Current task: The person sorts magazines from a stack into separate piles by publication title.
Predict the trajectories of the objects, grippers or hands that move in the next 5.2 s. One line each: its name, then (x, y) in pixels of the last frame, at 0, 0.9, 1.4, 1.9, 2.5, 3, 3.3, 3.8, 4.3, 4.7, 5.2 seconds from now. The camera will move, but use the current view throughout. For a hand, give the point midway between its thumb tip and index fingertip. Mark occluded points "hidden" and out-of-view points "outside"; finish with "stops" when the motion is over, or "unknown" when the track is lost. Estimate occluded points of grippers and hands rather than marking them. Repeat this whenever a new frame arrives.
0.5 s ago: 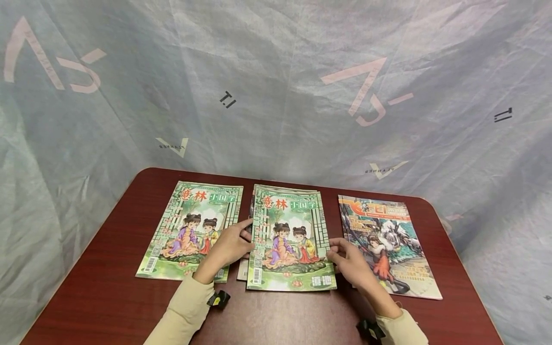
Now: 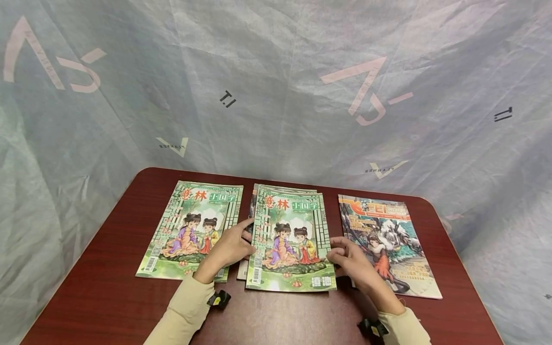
green magazine with two girls on the cover: (291, 239) (285, 233) (263, 226) (233, 224) (206, 230) (201, 232) stops
left hand: (254, 235) (248, 230) (225, 220) (192, 219) (165, 227) (160, 229) (161, 230) (165, 227) (167, 225) (166, 220) (195, 205)
right hand: (329, 248) (323, 243) (300, 236) (268, 233) (241, 238) (236, 242) (239, 245) (236, 244) (234, 246) (238, 244) (269, 232)

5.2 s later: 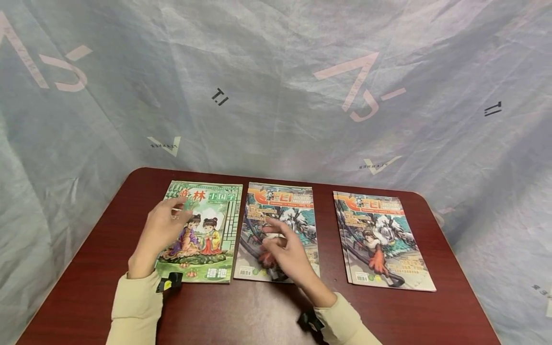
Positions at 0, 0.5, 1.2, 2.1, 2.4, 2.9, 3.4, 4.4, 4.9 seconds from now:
orange-titled magazine with red-skirted figure: (279, 230) (279, 230) (279, 230) (279, 231) (281, 232) (285, 236) (286, 237) (307, 233) (333, 237)
left hand: (189, 205) (227, 208) (243, 218) (252, 228) (250, 226) (251, 228) (250, 232) (271, 229) (296, 233)
right hand: (265, 230) (292, 225) (308, 224) (314, 229) (316, 229) (321, 232) (320, 232) (343, 226) (370, 232)

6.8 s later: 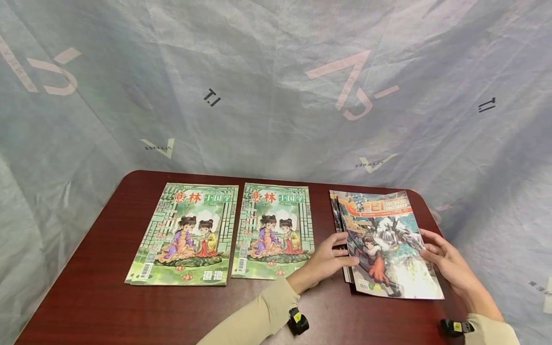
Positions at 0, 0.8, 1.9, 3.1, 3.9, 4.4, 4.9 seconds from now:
left hand: (354, 247) (356, 241) (356, 244) (290, 227) (253, 214) (244, 216) (245, 224)
right hand: (418, 240) (416, 236) (418, 238) (370, 230) (337, 232) (321, 235) (313, 240)

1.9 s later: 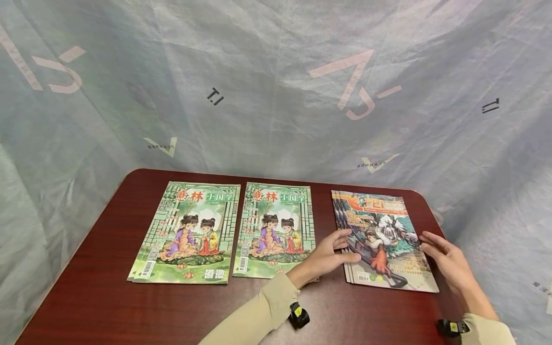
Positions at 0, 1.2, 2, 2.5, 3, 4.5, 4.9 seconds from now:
left hand: (357, 244) (292, 226) (255, 213) (246, 216) (247, 223) (249, 228) (249, 229)
right hand: (420, 239) (371, 230) (339, 232) (323, 235) (315, 240) (319, 236) (320, 237)

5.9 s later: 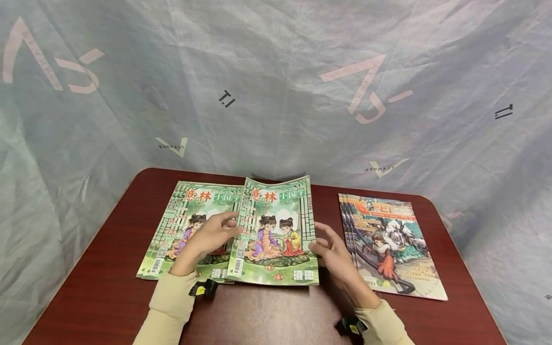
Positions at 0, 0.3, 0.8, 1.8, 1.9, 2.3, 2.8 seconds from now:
green magazine with two girls on the cover: (275, 232) (259, 227) (229, 227) (210, 229) stops
left hand: (241, 222) (225, 217) (195, 214) (174, 213) stops
right hand: (311, 234) (295, 231) (263, 229) (245, 234) stops

